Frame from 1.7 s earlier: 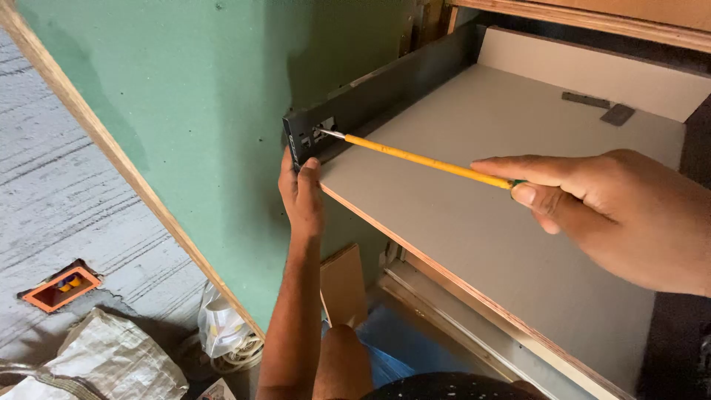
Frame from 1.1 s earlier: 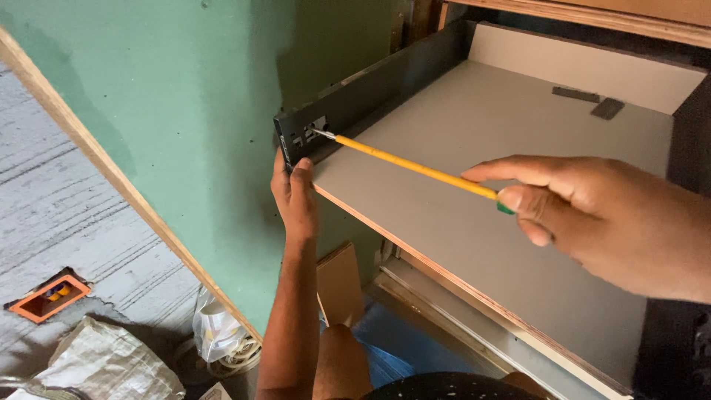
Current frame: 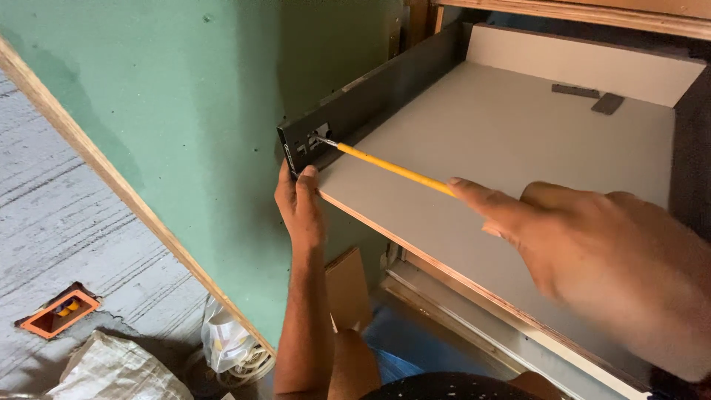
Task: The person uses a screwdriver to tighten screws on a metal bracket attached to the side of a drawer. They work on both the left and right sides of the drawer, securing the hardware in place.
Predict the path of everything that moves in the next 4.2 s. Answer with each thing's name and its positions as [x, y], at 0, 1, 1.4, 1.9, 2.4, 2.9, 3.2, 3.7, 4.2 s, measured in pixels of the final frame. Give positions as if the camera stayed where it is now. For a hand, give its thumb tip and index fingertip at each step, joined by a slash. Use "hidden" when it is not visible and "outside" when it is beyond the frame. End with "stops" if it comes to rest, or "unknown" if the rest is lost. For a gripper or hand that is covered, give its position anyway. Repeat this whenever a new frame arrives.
yellow screwdriver with green handle: [433, 184] [446, 186] [428, 198] [408, 207] [424, 191] [415, 186] [423, 194] [409, 182] [421, 169]
left hand: [310, 170]/[306, 148] [313, 169]/[313, 153] [308, 167]/[312, 156] [307, 164]/[313, 160] [308, 165]/[314, 158] [307, 165]/[313, 161] [304, 164]/[311, 157] [308, 162]/[314, 160] [309, 163]/[313, 154]
right hand: [513, 241]/[461, 178] [520, 240]/[457, 198] [498, 240]/[440, 205] [468, 284]/[440, 226] [486, 239]/[437, 190] [486, 253]/[436, 186] [461, 227]/[427, 193] [488, 248]/[437, 176] [460, 193]/[444, 171]

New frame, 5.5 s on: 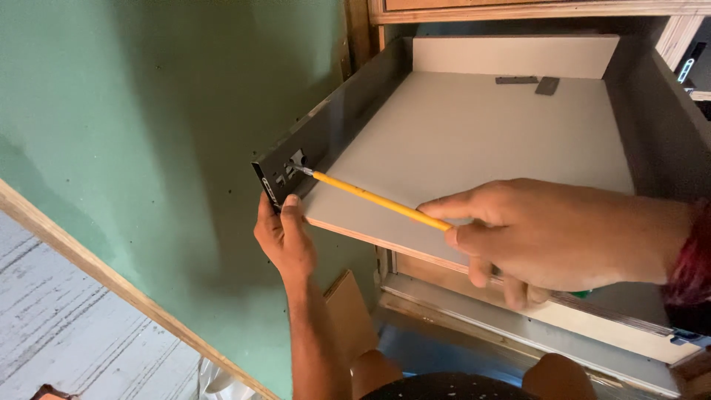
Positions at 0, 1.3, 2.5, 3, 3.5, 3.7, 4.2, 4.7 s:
yellow screwdriver with green handle: [422, 218] [423, 202] [410, 202] [407, 200] [407, 187] [403, 188] [410, 209] [413, 211]
right hand: [458, 243]/[422, 226] [452, 216]/[456, 220] [457, 259]/[441, 214] [478, 251]/[430, 183] [463, 216]/[434, 167] [453, 216]/[443, 175] [464, 247]/[442, 195] [483, 272]/[437, 206]

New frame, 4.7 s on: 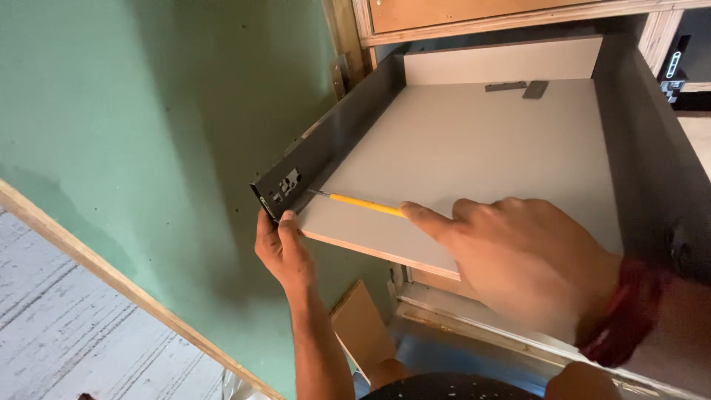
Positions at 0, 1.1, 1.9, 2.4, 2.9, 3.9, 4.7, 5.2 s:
yellow screwdriver with green handle: [396, 211] [388, 210] [395, 204] [396, 205] [395, 205] [514, 127] [456, 136] [501, 164]
left hand: [286, 216]/[289, 208] [284, 214]/[285, 200] [284, 213]/[287, 203] [282, 213]/[282, 202] [280, 215]/[282, 203] [297, 229]/[298, 214] [317, 232]/[311, 210] [322, 231]/[315, 207]
right hand: [467, 264]/[419, 204] [457, 254]/[400, 204] [450, 232]/[414, 187] [443, 235]/[419, 203] [442, 229]/[418, 204] [580, 130]/[558, 114] [512, 139]/[467, 119] [580, 153]/[524, 148]

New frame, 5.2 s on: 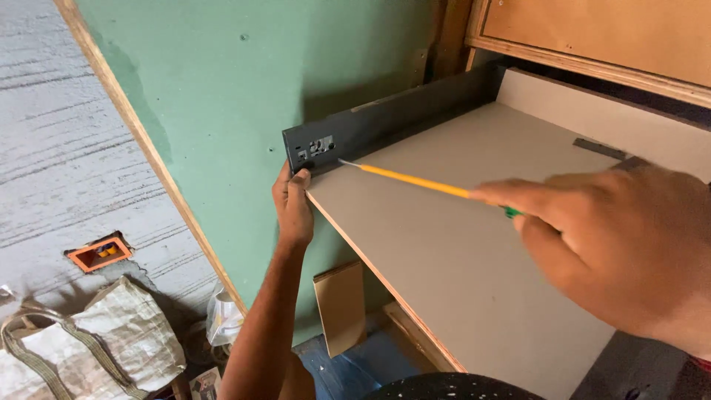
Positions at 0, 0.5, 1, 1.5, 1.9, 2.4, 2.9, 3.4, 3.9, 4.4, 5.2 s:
yellow screwdriver with green handle: [453, 190] [455, 199] [461, 195] [462, 206] [457, 221] [456, 231] [452, 234] [460, 233] [464, 232] [461, 234] [456, 239]
right hand: [525, 218]/[487, 188] [520, 236]/[489, 206] [529, 253]/[497, 208] [539, 258]/[492, 214] [527, 286]/[489, 234] [524, 291]/[482, 242] [525, 300]/[482, 249] [528, 282]/[485, 261] [537, 284]/[493, 260] [532, 285]/[490, 260] [537, 295]/[489, 264]

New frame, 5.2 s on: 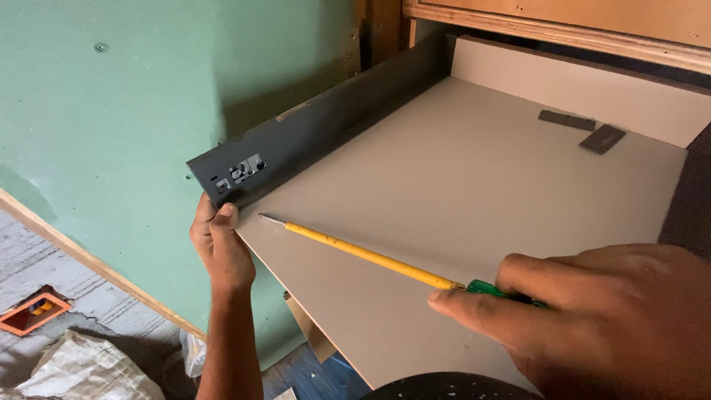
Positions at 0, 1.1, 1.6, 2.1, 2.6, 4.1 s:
yellow screwdriver with green handle: [413, 272] [410, 277] [431, 254] [425, 260] stops
left hand: [227, 207]/[233, 179] [229, 203]/[237, 177] [231, 204]/[238, 177] [233, 204]/[238, 178] [231, 205]/[238, 183] [243, 211]/[247, 189]
right hand: [512, 337]/[455, 297] [505, 348]/[450, 300] [510, 330]/[458, 281] [513, 339]/[461, 287] [515, 337]/[472, 292] [519, 315]/[474, 286]

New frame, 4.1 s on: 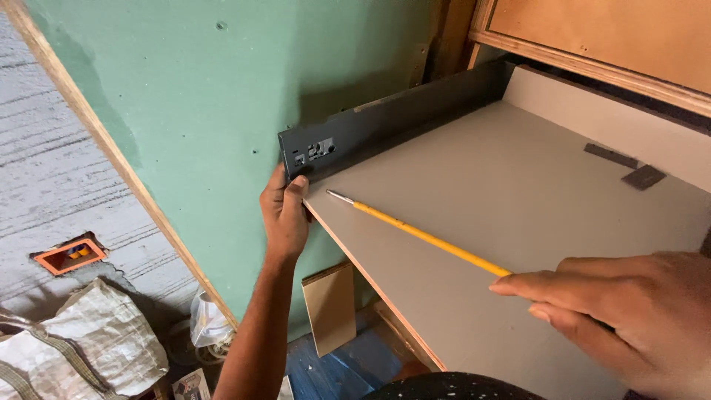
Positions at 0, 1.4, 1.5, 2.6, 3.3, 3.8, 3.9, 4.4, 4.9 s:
yellow screwdriver with green handle: [467, 257] [453, 174] [452, 188] [443, 253] [451, 250] [457, 248] [459, 250] [464, 240] [463, 232]
left hand: [298, 181]/[306, 161] [310, 180]/[311, 159] [312, 180]/[307, 157] [303, 182]/[303, 152] [304, 161]/[305, 153] [301, 165]/[302, 157] [300, 166]/[300, 158] [305, 176]/[299, 169] [303, 178]/[300, 175]
right hand: [548, 316]/[504, 287] [536, 206]/[489, 167] [537, 231]/[495, 191] [499, 310]/[507, 284] [526, 331]/[526, 269] [515, 305]/[535, 287] [519, 306]/[538, 283] [515, 288]/[539, 281] [517, 282]/[534, 263]

